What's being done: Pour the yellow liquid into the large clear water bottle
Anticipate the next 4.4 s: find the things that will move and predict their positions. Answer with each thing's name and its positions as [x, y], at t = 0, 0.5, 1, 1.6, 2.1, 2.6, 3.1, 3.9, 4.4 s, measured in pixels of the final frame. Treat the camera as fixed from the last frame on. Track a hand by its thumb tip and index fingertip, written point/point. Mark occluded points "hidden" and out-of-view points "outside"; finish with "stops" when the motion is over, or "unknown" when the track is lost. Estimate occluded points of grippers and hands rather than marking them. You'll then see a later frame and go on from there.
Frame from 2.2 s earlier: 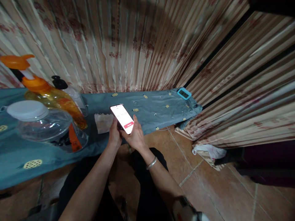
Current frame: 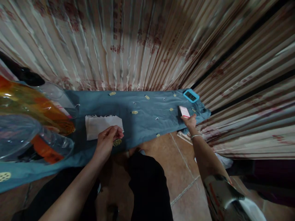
large clear water bottle: [30, 141] [30, 141] [30, 141] [30, 141] [30, 141] [29, 138] [59, 127] [58, 131] [74, 123]
white bottle cap: outside outside outside outside outside outside [43, 107] [40, 110] [63, 104]
white paper tissue: [102, 126] [102, 126] [102, 126] [102, 126] [102, 126] [102, 126] [102, 126] [104, 126] [112, 122]
left hand: [120, 124]/[121, 131] [115, 123]/[120, 130] [118, 125]/[120, 128] [127, 128]/[129, 132] [40, 173]/outside [55, 138]/outside [81, 132]/[40, 114] [72, 130]/[37, 117] [86, 126]/[55, 112]
right hand: [183, 117]/[188, 114] [183, 114]/[188, 112] [182, 113]/[187, 110] [134, 112]/[133, 113] [77, 127]/[87, 136] [89, 136]/[89, 136] [24, 120]/[57, 86] [114, 126]/[116, 118] [117, 123]/[119, 113]

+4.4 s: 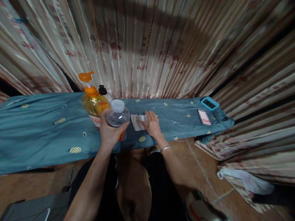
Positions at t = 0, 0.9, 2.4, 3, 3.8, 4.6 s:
large clear water bottle: [118, 119] [115, 120] [125, 126] [126, 125] [126, 126] [123, 125]
white bottle cap: [118, 106] [115, 106] [123, 109] stops
left hand: [127, 121]/[111, 110] [126, 125]/[108, 111] [133, 129]/[116, 115] stops
right hand: [141, 124]/[143, 115] [106, 107]/[108, 103] [113, 112]/[122, 108] [116, 117]/[121, 101] [117, 114]/[121, 102] [118, 115]/[116, 101]

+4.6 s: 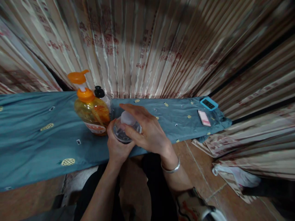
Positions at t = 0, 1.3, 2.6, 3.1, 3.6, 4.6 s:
large clear water bottle: [124, 131] [127, 128] [129, 128] [129, 127] [122, 126] [120, 130]
white bottle cap: [128, 118] [164, 103] hidden hidden [175, 128] [175, 128]
bottle of yellow liquid: [93, 115] [93, 115] [93, 115] [121, 118] [147, 120] [156, 128]
orange pump dispenser: [83, 88] [83, 88] [83, 88] [122, 91] [158, 93] [172, 112]
left hand: [136, 135]/[116, 120] [137, 134]/[117, 120] [136, 137]/[116, 120] [136, 136]/[117, 121] [131, 134]/[108, 119] [162, 139]/[146, 116]
right hand: [121, 125]/[118, 108] [158, 104]/[160, 96] [92, 106]/[88, 77] unknown

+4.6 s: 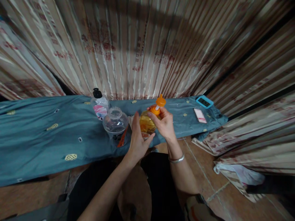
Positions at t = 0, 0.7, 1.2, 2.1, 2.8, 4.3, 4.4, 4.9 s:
orange pump dispenser: [158, 107] [159, 112] [155, 113] [156, 111] [155, 110] [156, 111] [156, 110] [158, 108]
left hand: [154, 133]/[139, 113] [157, 133]/[149, 120] [155, 133]/[145, 121] stops
right hand: [147, 111]/[149, 109] [150, 123]/[148, 117] [149, 123]/[150, 115] [147, 119]/[156, 112] [150, 118]/[154, 113] [150, 119]/[151, 110] [151, 119]/[151, 112] [152, 117]/[152, 109]

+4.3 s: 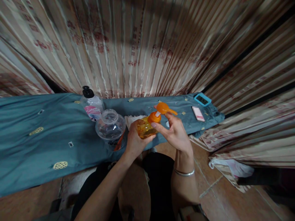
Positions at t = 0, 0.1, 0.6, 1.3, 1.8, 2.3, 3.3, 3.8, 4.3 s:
bottle of yellow liquid: [146, 128] [146, 127] [146, 128] [150, 132] [146, 134] [146, 134] [149, 130] [158, 127] [147, 128]
orange pump dispenser: [158, 114] [158, 114] [159, 111] [205, 88] [224, 72] [268, 63] [184, 108] [176, 112] [167, 112]
right hand: [150, 122]/[151, 112] [151, 123]/[150, 114] [152, 121]/[152, 111] [181, 104]/[197, 90] [214, 82]/[210, 76] [260, 75]/[245, 71] unknown

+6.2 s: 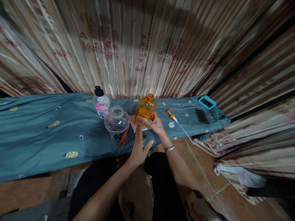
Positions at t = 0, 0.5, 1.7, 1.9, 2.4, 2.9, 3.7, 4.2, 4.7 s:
large clear water bottle: [118, 126] [118, 126] [161, 122] [167, 123] [176, 120] [168, 123] [168, 127] [168, 130] [168, 132]
bottle of yellow liquid: [146, 112] [144, 112] [144, 112] [144, 112] [144, 112] [147, 105] [145, 106] stops
left hand: [151, 140]/[142, 123] [123, 146]/[98, 130] [176, 137]/[164, 121] [183, 139]/[171, 119] [149, 115]/[131, 95] [149, 116]/[141, 105] [151, 118]/[143, 106] stops
right hand: [142, 118]/[145, 113] [148, 133]/[151, 126] [175, 144]/[158, 138] [178, 147]/[162, 140] [186, 143]/[170, 134] [180, 141]/[168, 136] [180, 148]/[171, 142] [182, 152]/[174, 147] [187, 159]/[176, 149]

